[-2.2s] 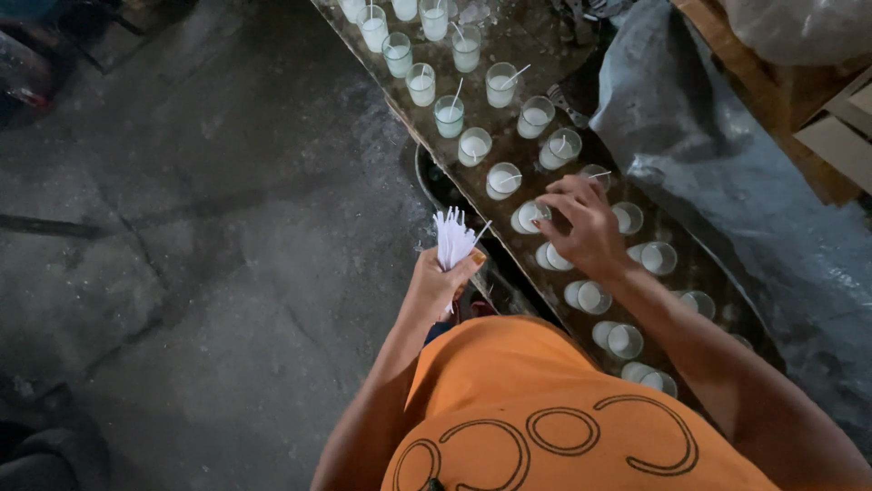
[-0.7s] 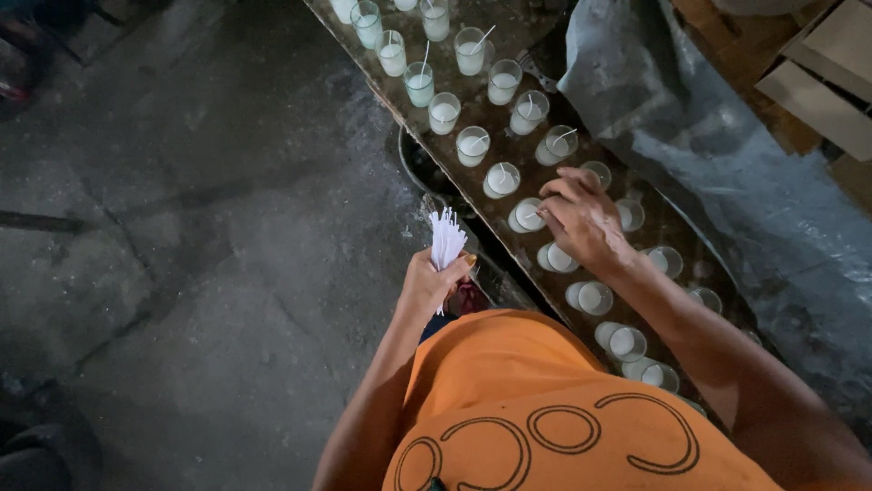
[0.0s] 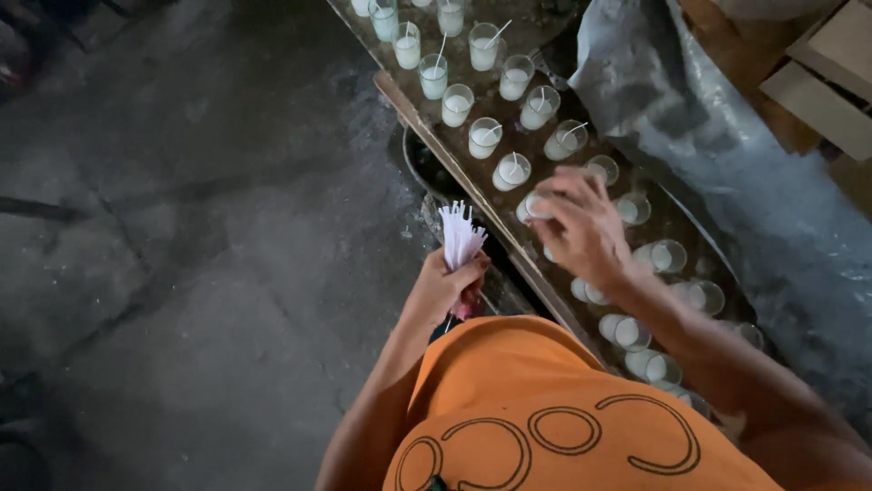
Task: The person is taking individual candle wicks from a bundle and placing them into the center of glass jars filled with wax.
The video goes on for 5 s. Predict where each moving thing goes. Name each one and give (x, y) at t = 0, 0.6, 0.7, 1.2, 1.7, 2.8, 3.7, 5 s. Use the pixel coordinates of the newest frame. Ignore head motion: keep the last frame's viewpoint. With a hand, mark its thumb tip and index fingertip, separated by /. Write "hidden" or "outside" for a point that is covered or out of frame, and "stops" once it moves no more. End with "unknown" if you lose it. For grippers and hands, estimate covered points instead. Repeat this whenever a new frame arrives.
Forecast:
bundle of white wicks: (461, 243) (414, 288) (410, 293) (413, 272) (516, 292) (487, 248) (531, 247) (507, 284)
white candle wick: hidden (444, 278) (447, 283) (530, 274) (603, 292) (607, 170) (619, 173) (619, 173)
white candle wick: hidden hidden hidden hidden hidden hidden (592, 228) (603, 256)
left hand: (485, 269)/(483, 270) (447, 310)/(440, 311) (434, 317)/(426, 329) (449, 287)/(438, 300) (548, 313)/(535, 329) (519, 254)/(510, 273) (558, 268)/(558, 268) (536, 297)/(527, 312)
right hand: (533, 216)/(536, 215) (437, 293)/(443, 286) (445, 288)/(448, 284) (550, 268)/(552, 262) (591, 295)/(592, 288) (615, 166)/(616, 173) (586, 239)/(586, 236) (619, 248)/(620, 250)

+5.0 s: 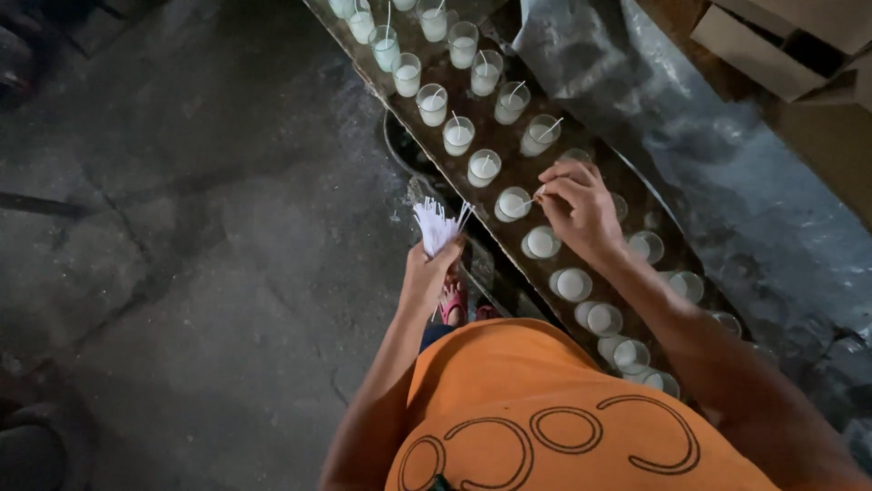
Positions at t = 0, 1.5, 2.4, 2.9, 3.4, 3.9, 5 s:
bundle of white wicks: (437, 233) (414, 219) (410, 234) (430, 237) (441, 244) (429, 255) (400, 246)
white candle wick: hidden (563, 174) (577, 163) stops
white candle wick: hidden hidden hidden (470, 212) (482, 222) (468, 228) (513, 191)
left hand: (465, 244)/(458, 260) (446, 227)/(441, 237) (441, 233)/(436, 245) (468, 237)/(464, 268) (474, 254)/(476, 263) (457, 247)/(465, 266) (425, 248)/(431, 263)
right hand: (543, 193)/(541, 194) (583, 166)/(579, 179) (586, 162)/(588, 162) (479, 234)/(477, 223) (481, 241)/(482, 241) (465, 245)/(463, 244) (520, 181)/(518, 178)

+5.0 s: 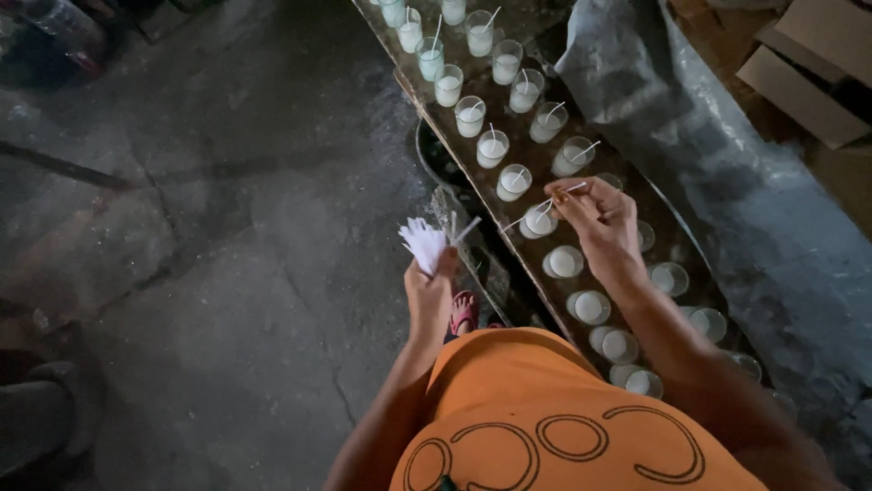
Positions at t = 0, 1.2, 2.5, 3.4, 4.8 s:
bundle of white wicks: (426, 248) (485, 274) (495, 270) (467, 250) (502, 253)
white candle wick: (545, 206) (572, 259) hidden hidden hidden
white candle wick: hidden hidden (542, 257) (529, 242) (574, 240)
left hand: (451, 253)/(455, 268) (514, 278)/(511, 298) (524, 269)/(519, 287) (506, 273)/(502, 278) (540, 263)/(540, 270)
right hand: (553, 197)/(551, 194) (573, 259)/(573, 258) (538, 269)/(533, 261) (523, 253)/(516, 249) (553, 268)/(550, 254)

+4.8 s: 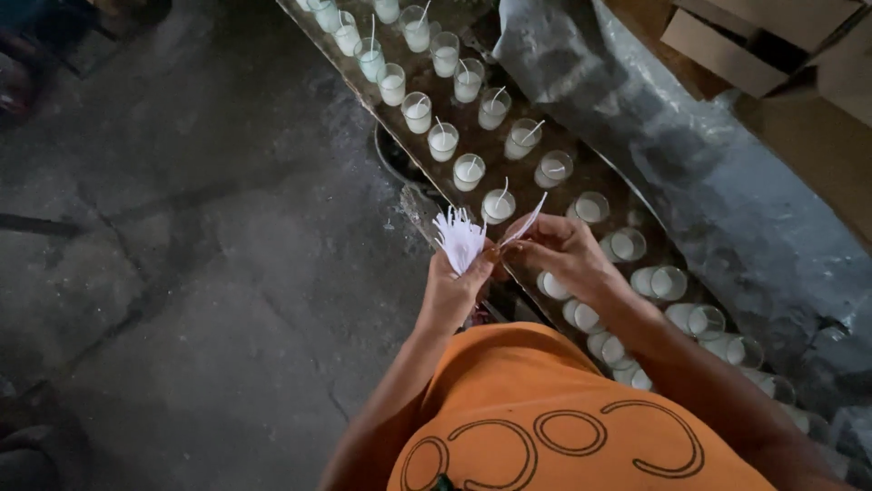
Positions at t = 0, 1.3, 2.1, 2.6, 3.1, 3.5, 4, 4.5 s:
bundle of white wicks: (461, 244) (472, 268) (499, 310) (443, 333) (451, 329) (508, 335) (526, 341) (517, 339)
white candle wick: (527, 221) (589, 197) (590, 209) stops
white candle wick: hidden (522, 249) (568, 310) (567, 287) stops
white candle wick: hidden hidden hidden hidden hidden (542, 333) (578, 341) (589, 340)
left hand: (498, 248)/(500, 255) (503, 273)/(504, 284) (520, 332)/(521, 333) (463, 356)/(459, 347) (482, 351)/(476, 351) (539, 361)/(534, 367) (567, 357)/(561, 366) (551, 355)/(551, 368)
right hand: (511, 252)/(507, 238) (594, 211)/(597, 207) (554, 313)/(555, 304) (566, 283)/(568, 287) (562, 285)/(565, 270) (548, 349)/(549, 332) (578, 350)/(579, 337) (580, 354)/(580, 352)

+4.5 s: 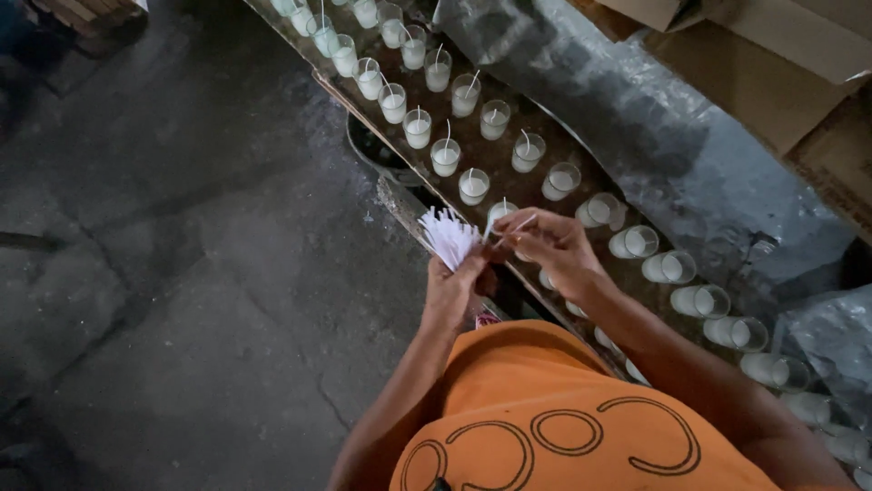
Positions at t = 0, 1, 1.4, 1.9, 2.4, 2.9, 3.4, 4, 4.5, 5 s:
bundle of white wicks: (451, 241) (440, 251) (443, 254) (430, 256) (432, 249) (398, 267) (400, 268) (411, 255) (447, 248) (455, 253)
white candle wick: (514, 232) (521, 230) (529, 230) (583, 198) (549, 209) (577, 179) (566, 180) (535, 202) (524, 214) (584, 171)
left hand: (484, 254)/(484, 266) (468, 252)/(478, 277) (473, 252)/(487, 289) (461, 252)/(471, 284) (460, 243)/(475, 276) (427, 258)/(440, 285) (430, 261)/(442, 286) (443, 247)/(458, 275) (477, 251)/(476, 269) (484, 259)/(489, 281)
right hand: (504, 242)/(504, 242) (478, 259)/(478, 253) (498, 254)/(501, 249) (579, 198)/(580, 178) (560, 208)/(555, 201) (588, 174)/(587, 171) (570, 175)/(571, 177) (538, 204)/(540, 200) (498, 238)/(499, 228) (581, 174)/(584, 170)

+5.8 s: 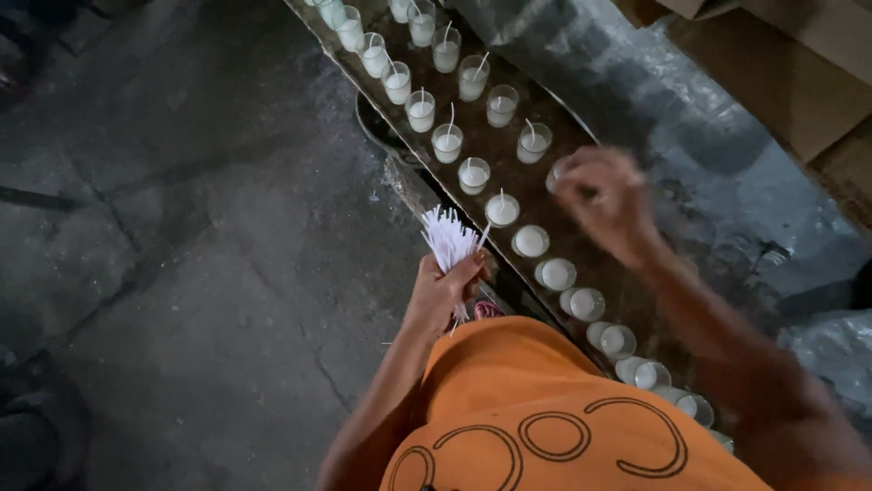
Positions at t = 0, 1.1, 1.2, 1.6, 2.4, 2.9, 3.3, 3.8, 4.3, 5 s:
bundle of white wicks: (450, 244) (488, 234) (482, 229) (509, 237) (484, 253) (418, 222) (480, 233) (465, 237) (441, 242) (454, 234)
white candle wick: hidden (541, 226) (561, 238) (582, 241) (586, 234) (558, 223) (560, 222) (565, 234) (538, 238) hidden
white candle wick: hidden hidden hidden hidden hidden hidden hidden hidden (489, 278) (509, 267)
left hand: (487, 250)/(488, 271) (527, 240)/(524, 268) (522, 233)/(524, 265) (555, 250)/(551, 263) (525, 265)/(528, 269) (459, 216)/(464, 223) (521, 255)/(509, 268) (493, 256)/(477, 275) (470, 251)/(474, 261) (491, 238)/(497, 244)
right hand: (555, 186)/(556, 187) (555, 242)/(553, 243) (585, 238)/(585, 238) (592, 252)/(601, 265) (582, 233)/(587, 230) (584, 209)/(585, 220) (545, 229)/(545, 223) (560, 229)/(561, 230) (531, 229)/(539, 226) (517, 269)/(511, 263)

